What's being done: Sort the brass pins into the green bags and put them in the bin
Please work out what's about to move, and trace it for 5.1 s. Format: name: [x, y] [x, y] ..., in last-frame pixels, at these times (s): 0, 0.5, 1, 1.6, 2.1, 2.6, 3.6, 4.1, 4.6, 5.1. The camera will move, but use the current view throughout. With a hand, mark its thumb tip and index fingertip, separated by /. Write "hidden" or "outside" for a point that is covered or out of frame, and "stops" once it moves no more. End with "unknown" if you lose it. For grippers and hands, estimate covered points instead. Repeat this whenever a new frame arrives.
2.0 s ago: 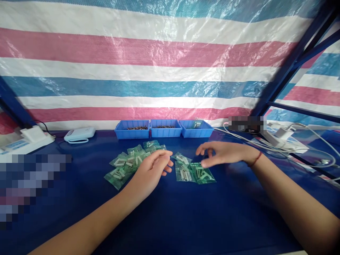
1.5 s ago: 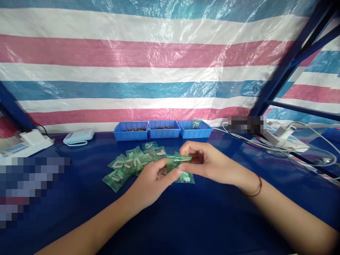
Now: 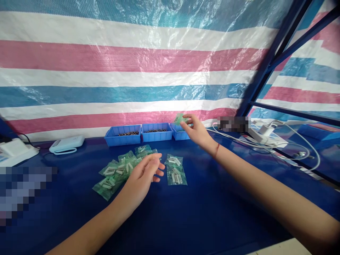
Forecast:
green bag of pins: [181, 120] [179, 126] [180, 128] [180, 128] [180, 128] [180, 128] [180, 128] hidden hidden hidden
green bag of pins: [174, 161] [174, 161] [174, 161] [173, 164] [173, 164] [176, 168] [170, 150] [180, 129] stops
green bag of pins: [176, 176] [176, 176] [176, 176] [176, 176] [176, 176] [176, 176] [176, 176] [176, 176] [171, 172] [166, 160]
left hand: [160, 157]/[163, 156] [162, 164]/[167, 168] [165, 166]/[169, 168] [166, 168]/[172, 170] [171, 170]/[167, 158] [166, 161]/[168, 157] [163, 168]/[167, 151] [164, 172]/[172, 169] [169, 171]/[164, 155] [164, 160]/[163, 161]

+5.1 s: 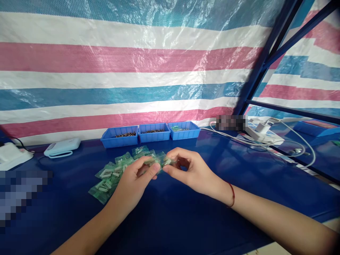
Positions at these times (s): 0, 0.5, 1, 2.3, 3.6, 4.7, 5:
green bag of pins: [161, 161] [159, 166] [163, 167] [176, 129] hidden hidden hidden
green bag of pins: hidden hidden hidden [145, 170] [163, 166] [179, 129] hidden
left hand: [159, 162]/[159, 162] [160, 160]/[162, 165] [160, 172]/[167, 162] [149, 172]/[150, 163] [151, 152]/[166, 161] [151, 168]/[152, 160] [152, 163]/[154, 155]
right hand: [164, 168]/[166, 164] [174, 165]/[162, 168] [166, 159]/[164, 151] [184, 139]/[182, 134] [173, 164]/[167, 166] [179, 144]/[178, 141] [165, 170]/[161, 166]

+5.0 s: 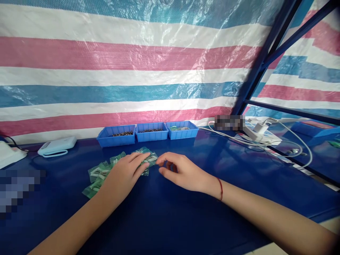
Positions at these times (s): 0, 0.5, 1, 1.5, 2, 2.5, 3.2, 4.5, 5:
green bag of pins: [150, 159] [154, 161] [156, 160] [154, 165] [176, 125] [177, 128] hidden hidden hidden
green bag of pins: hidden hidden hidden hidden [149, 160] [150, 166] [155, 161] [159, 157] [159, 148]
left hand: [148, 163]/[151, 154] [157, 163]/[153, 149] [153, 159]/[157, 157] [157, 162]/[157, 166] [148, 159]/[152, 155] [148, 172]/[153, 163] [154, 162]/[154, 164] [151, 157]/[155, 156] [151, 157]/[153, 152]
right hand: [161, 170]/[157, 166] [156, 172]/[165, 173] [164, 163]/[163, 163] [167, 164]/[155, 164] [183, 126]/[182, 124] [156, 171]/[153, 162] [156, 168]/[160, 171] [163, 159]/[164, 148] [168, 150]/[165, 146]

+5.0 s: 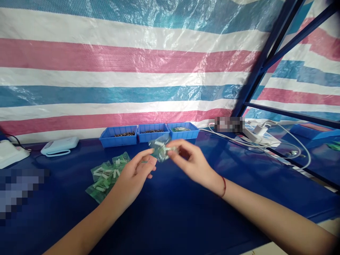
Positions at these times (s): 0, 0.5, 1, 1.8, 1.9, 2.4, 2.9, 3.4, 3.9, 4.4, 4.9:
green bag of pins: [161, 148] [179, 129] hidden hidden hidden hidden hidden hidden hidden hidden hidden
green bag of pins: hidden [149, 159] [153, 161] [161, 167] [158, 166] [158, 163] [178, 130] hidden hidden hidden hidden
green bag of pins: hidden hidden hidden hidden hidden hidden hidden [150, 163] [158, 164] [154, 162] [178, 130]
left hand: [154, 157]/[155, 152] [150, 172]/[152, 165] [150, 161]/[155, 160] [158, 157]/[166, 163] [162, 162]/[164, 164] [154, 166]/[161, 157] [152, 175]/[155, 171] [151, 159]/[154, 155] [159, 165]/[159, 166] [158, 161]/[158, 167] [126, 170]/[125, 159]
right hand: [171, 150]/[168, 146] [179, 143]/[177, 140] [158, 174]/[156, 162] [172, 163]/[161, 165] [171, 162]/[160, 160] [167, 156]/[164, 154] [179, 141]/[176, 137] [156, 181]/[154, 163] [158, 171]/[162, 172] [164, 168]/[154, 162] [180, 132]/[178, 126]

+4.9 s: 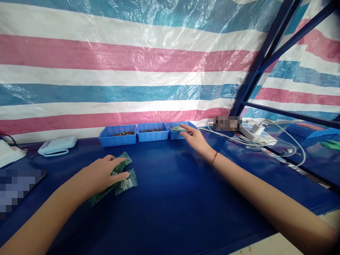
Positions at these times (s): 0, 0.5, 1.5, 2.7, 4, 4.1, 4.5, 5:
green bag of pins: [126, 182] [130, 175] [159, 163] [182, 128] hidden hidden hidden hidden
green bag of pins: hidden hidden hidden [134, 168] [154, 158] [155, 159] [183, 117] [180, 127]
left hand: [127, 169]/[126, 158] [135, 167]/[134, 164] [150, 150]/[159, 161] [141, 171]/[138, 168] [155, 157]/[156, 156] [156, 157]/[157, 156] [133, 168]/[129, 158] [131, 169]/[126, 173]
right hand: [181, 131]/[178, 125] [167, 157]/[162, 150] [170, 166]/[166, 169] [173, 147]/[170, 142] [169, 162]/[161, 149] [165, 168]/[159, 154] [185, 122]/[182, 119] [168, 140]/[168, 140]

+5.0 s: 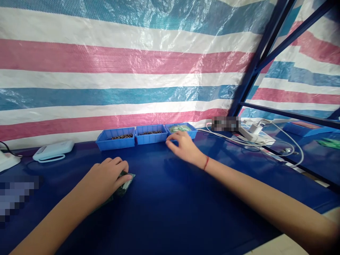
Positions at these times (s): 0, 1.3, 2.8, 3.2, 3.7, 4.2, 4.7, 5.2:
green bag of pins: [125, 183] [150, 166] [182, 123] [175, 129] hidden hidden hidden hidden
green bag of pins: [107, 178] [107, 178] [107, 177] [113, 178] [158, 170] [160, 169] [156, 173] [157, 170]
left hand: [130, 173]/[124, 178] [154, 162]/[153, 165] [117, 180]/[115, 172] [114, 178]/[117, 173] [155, 166]/[157, 161] [159, 165]/[160, 164] [156, 160]/[164, 166] [153, 169]/[158, 167]
right hand: [167, 142]/[167, 143] [169, 164]/[161, 162] [184, 121]/[183, 118] [175, 128]/[175, 127] [148, 175]/[152, 173] [154, 176]/[156, 167] [163, 175]/[152, 176] [162, 159]/[155, 163]

